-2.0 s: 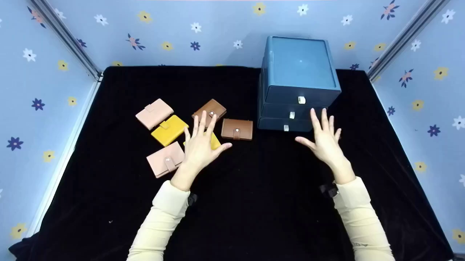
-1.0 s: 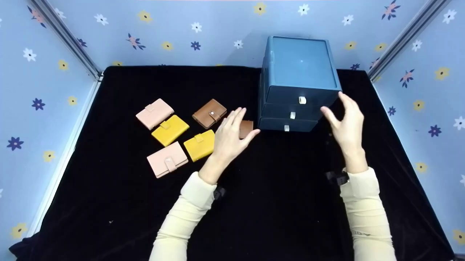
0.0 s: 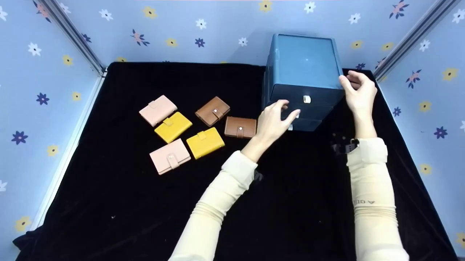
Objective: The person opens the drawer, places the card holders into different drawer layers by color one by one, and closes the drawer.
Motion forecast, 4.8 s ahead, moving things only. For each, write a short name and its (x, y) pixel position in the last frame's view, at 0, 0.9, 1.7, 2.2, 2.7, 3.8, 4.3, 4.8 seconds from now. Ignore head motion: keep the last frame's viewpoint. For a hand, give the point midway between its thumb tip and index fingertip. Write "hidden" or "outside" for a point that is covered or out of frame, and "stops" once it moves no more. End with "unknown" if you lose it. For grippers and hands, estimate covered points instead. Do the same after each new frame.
blue top drawer with white tab: (307, 96) (307, 96) (307, 98) (309, 112) (311, 125) (310, 131) stops
left hand: (288, 104) (304, 99) (304, 101) (306, 113) (306, 128) (299, 141) (274, 143) (253, 133)

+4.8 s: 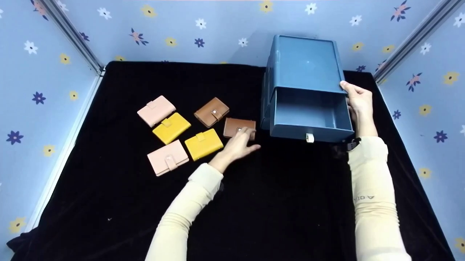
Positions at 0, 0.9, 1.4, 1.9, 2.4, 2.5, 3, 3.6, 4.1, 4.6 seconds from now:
brown leather card holder: (239, 128) (242, 129) (242, 129) (241, 128) (242, 124) (243, 123) (246, 117) (264, 101) (293, 96) (313, 101)
left hand: (252, 135) (242, 127) (243, 127) (241, 125) (242, 120) (242, 120) (246, 113) (263, 97) (291, 93) (310, 97)

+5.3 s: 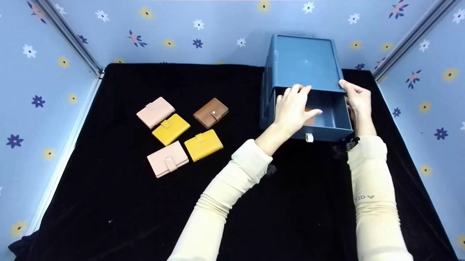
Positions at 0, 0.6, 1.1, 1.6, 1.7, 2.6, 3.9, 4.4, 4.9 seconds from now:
brown leather card holder: (211, 112) (211, 112) (211, 112) (211, 112) (211, 112) (212, 111) (214, 110) (219, 103) (224, 100)
left hand: (310, 96) (283, 84) (246, 82) (221, 88) (218, 90) (211, 105) (212, 108) (216, 101) (221, 98)

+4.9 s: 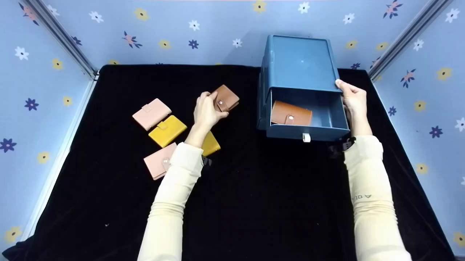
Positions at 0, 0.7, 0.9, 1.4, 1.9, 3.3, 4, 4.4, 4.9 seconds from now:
brown leather card holder: (221, 101) (240, 97) (248, 96) (274, 91) (299, 92) (302, 110) (298, 107) stops
left hand: (218, 99) (236, 97) (245, 96) (270, 92) (294, 93) (312, 105) (309, 131) (301, 139) (301, 138)

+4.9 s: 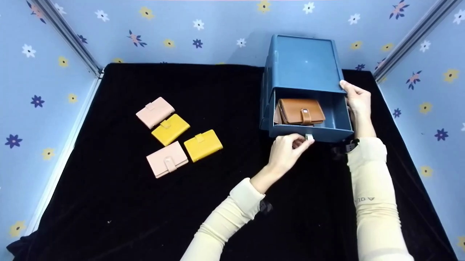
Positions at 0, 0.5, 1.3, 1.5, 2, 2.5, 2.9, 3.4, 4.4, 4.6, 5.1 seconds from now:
blue top drawer with white tab: (310, 133) (309, 128) (307, 106) (307, 102) stops
blue middle drawer with white tab: hidden hidden hidden (303, 115) (303, 115) (303, 115) (303, 115) (297, 114) (299, 132) (299, 137) (298, 147)
left hand: (304, 139) (303, 131) (302, 110) (302, 106) (301, 100) (300, 107) (293, 114) (292, 114) (293, 133) (293, 139) (292, 147)

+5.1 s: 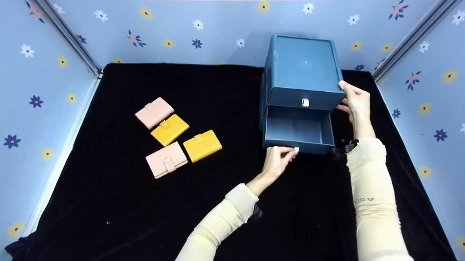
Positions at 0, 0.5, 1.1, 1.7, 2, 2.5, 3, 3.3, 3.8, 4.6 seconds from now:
yellow card holder: (203, 146) (203, 146) (203, 146) (203, 146) (203, 146) (203, 146) (203, 144) (203, 145) (203, 145) (218, 142)
left hand: (292, 148) (291, 151) (268, 153) (240, 150) (227, 148) (211, 142) (203, 140) (202, 140) (202, 140) (215, 138)

